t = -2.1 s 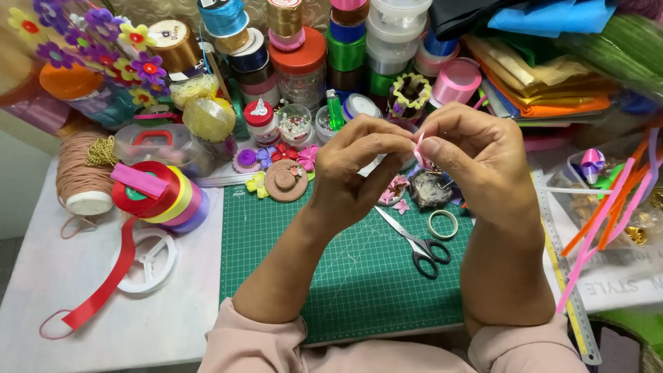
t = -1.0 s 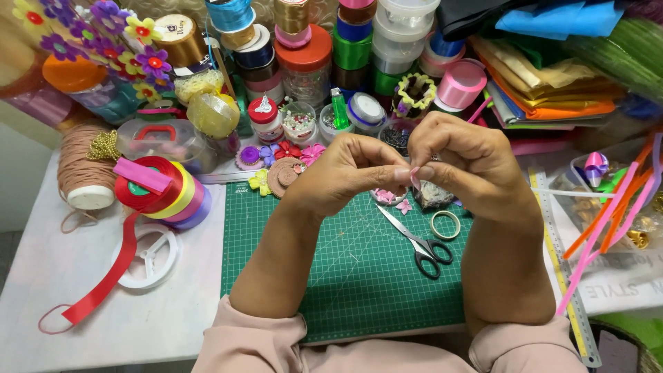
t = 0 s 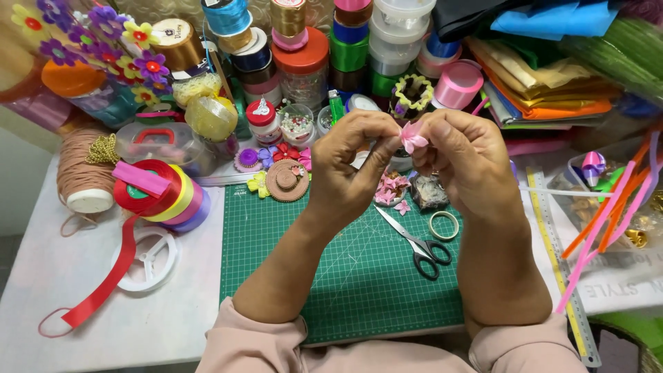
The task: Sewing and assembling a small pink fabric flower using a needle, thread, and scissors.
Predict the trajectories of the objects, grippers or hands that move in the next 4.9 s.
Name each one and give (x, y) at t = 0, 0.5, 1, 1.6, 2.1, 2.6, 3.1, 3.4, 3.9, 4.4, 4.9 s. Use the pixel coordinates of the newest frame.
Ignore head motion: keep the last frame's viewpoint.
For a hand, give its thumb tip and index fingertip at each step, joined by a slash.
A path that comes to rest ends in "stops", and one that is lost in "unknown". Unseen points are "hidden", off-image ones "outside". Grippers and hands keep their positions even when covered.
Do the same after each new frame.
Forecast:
small pink fabric flower: (412, 138) (405, 129) (382, 116) (387, 113) (395, 115) (427, 166) (395, 115) (417, 160) (386, 110) (364, 99) (249, 67)
sewing needle with white thread: hidden hidden (388, 135) (400, 132) (388, 142) (424, 149) (391, 133) (390, 131) (388, 127) (386, 123) (506, 116)
left hand: (402, 137)/(404, 137) (395, 133)/(399, 135) (376, 119)/(382, 125) (378, 118)/(380, 119) (387, 122)/(386, 123) (409, 158)/(416, 160) (385, 118)/(386, 119) (404, 153)/(406, 162) (381, 116)/(383, 117) (360, 104)/(363, 109) (242, 81)/(252, 82)
right hand: (432, 122)/(417, 146) (402, 147)/(405, 153) (391, 138)/(389, 129) (410, 132)/(406, 128) (395, 148)/(390, 145) (430, 135)/(429, 133) (400, 135)/(390, 142) (417, 138)/(411, 138) (390, 123)/(387, 123) (394, 121)/(390, 123) (517, 107)/(526, 115)

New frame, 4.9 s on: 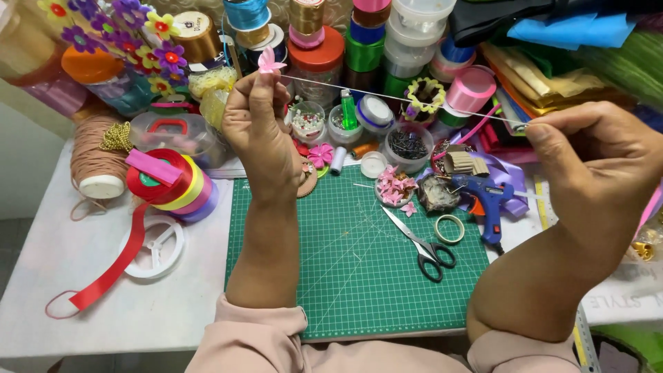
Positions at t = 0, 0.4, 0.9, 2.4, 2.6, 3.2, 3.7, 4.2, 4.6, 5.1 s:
small pink fabric flower: (270, 63) (295, 67) (408, 115) (412, 118) (417, 122) (423, 123) (430, 126) (396, 104) (353, 83) (370, 123)
sewing needle with white thread: (521, 124) (641, 109) hidden hidden hidden hidden hidden hidden hidden (370, 189)
left hand: (263, 77)/(272, 78) (290, 82)/(292, 80) (396, 123)/(401, 126) (398, 127)/(403, 131) (402, 131)/(407, 134) (408, 131)/(412, 134) (422, 140)/(419, 139) (387, 114)/(389, 122) (344, 92)/(346, 98) (363, 127)/(367, 125)
right hand: (533, 115)/(542, 124) (647, 108)/(653, 77) (413, 137)/(406, 128) (410, 133)/(418, 125) (410, 135)/(422, 131) (425, 126)/(452, 109) (440, 133)/(434, 134) (584, 264)/(579, 262) (568, 296)/(614, 336) (382, 194)/(380, 194)

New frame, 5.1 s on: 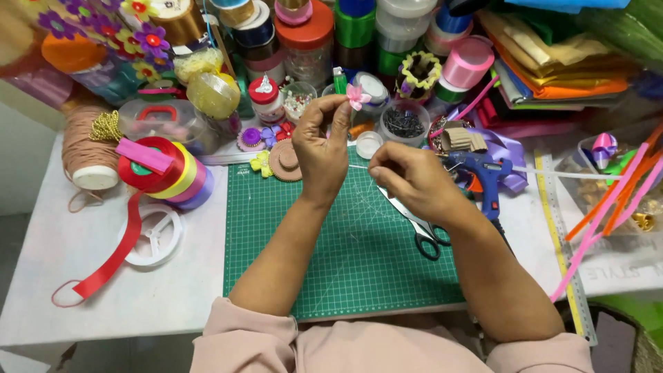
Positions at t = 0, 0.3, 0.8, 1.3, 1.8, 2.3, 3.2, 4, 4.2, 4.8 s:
small pink fabric flower: (356, 97) (357, 151) (371, 169) (365, 172) (365, 168) (371, 175) (367, 181) (368, 174) (365, 169) (366, 166)
left hand: (349, 101)/(353, 100) (350, 152)/(353, 151) (366, 166)/(369, 164) (365, 169)/(365, 162) (359, 166)/(359, 164) (371, 178)/(371, 176) (363, 180)/(366, 176) (365, 180)/(364, 177) (363, 176)/(362, 171) (361, 170)/(360, 168)
right hand: (372, 172)/(370, 171) (358, 204)/(352, 198) (366, 170)/(367, 161) (365, 172)/(365, 168) (364, 165)/(365, 166) (373, 169)/(372, 173) (369, 176)/(368, 180) (368, 166)/(370, 160) (361, 175)/(365, 167) (363, 172)/(372, 167)

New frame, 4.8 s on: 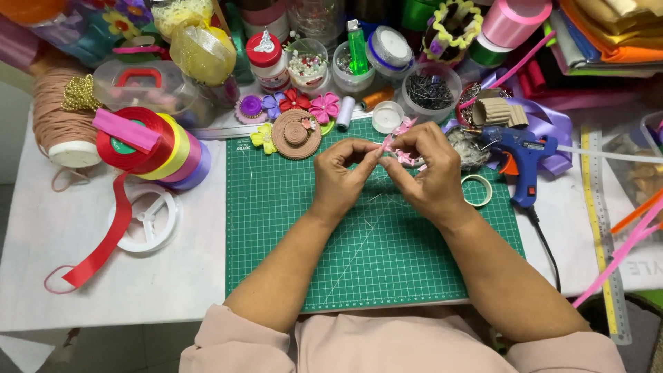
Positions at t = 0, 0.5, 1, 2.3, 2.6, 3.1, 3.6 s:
small pink fabric flower: (386, 146) (388, 148) (383, 145) (388, 154) (388, 152) (374, 142) (330, 118)
left hand: (381, 150)/(379, 148) (381, 149)/(384, 152) (383, 153)/(385, 150) (393, 155)/(395, 154) (393, 152)/(393, 153) (374, 147)/(374, 147) (330, 126)/(333, 122)
right hand: (383, 153)/(395, 148) (390, 147)/(391, 148) (383, 153)/(386, 147) (391, 146)/(390, 150) (390, 148)/(391, 156) (437, 110)/(434, 111) (403, 36)/(404, 27)

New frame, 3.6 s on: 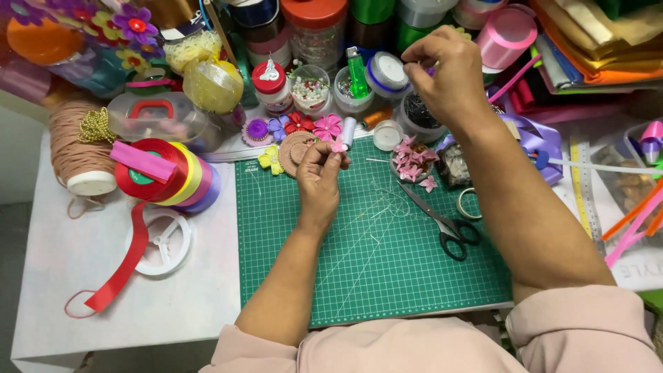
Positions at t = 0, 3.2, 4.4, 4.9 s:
small pink fabric flower: (338, 146) (339, 153) (346, 149) (358, 152)
left hand: (338, 153)/(341, 149) (341, 161)/(342, 158) (345, 159)/(348, 154) (359, 161)/(359, 159)
right hand: (404, 71)/(404, 63) (393, 43)/(393, 43) (395, 73)/(397, 73) (370, 165)/(371, 166)

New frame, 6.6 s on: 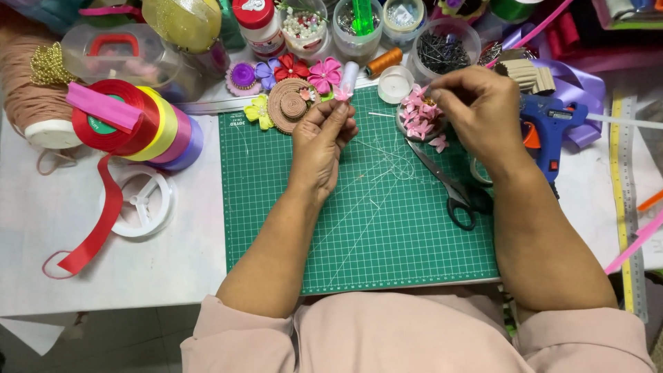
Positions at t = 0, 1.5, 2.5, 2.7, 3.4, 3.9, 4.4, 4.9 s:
small pink fabric flower: (343, 94) (372, 108) (371, 108) (373, 109) (379, 114) (385, 116) (399, 128) (405, 147)
sewing needle with white thread: (425, 91) (381, 118) (380, 123) (381, 124) (389, 118) (396, 114) (402, 111) (574, 39)
left hand: (345, 109)/(344, 103) (368, 119)/(375, 117) (371, 120)/(375, 119) (373, 120)/(376, 119) (380, 120)/(381, 116) (383, 124)/(382, 119) (396, 132)/(398, 126) (398, 154)/(400, 156)
right hand: (430, 95)/(428, 92) (388, 128)/(383, 118) (388, 126)/(381, 119) (388, 126)/(381, 119) (381, 131)/(380, 120) (398, 112)/(399, 103) (404, 107)/(401, 110) (597, 15)/(594, 22)

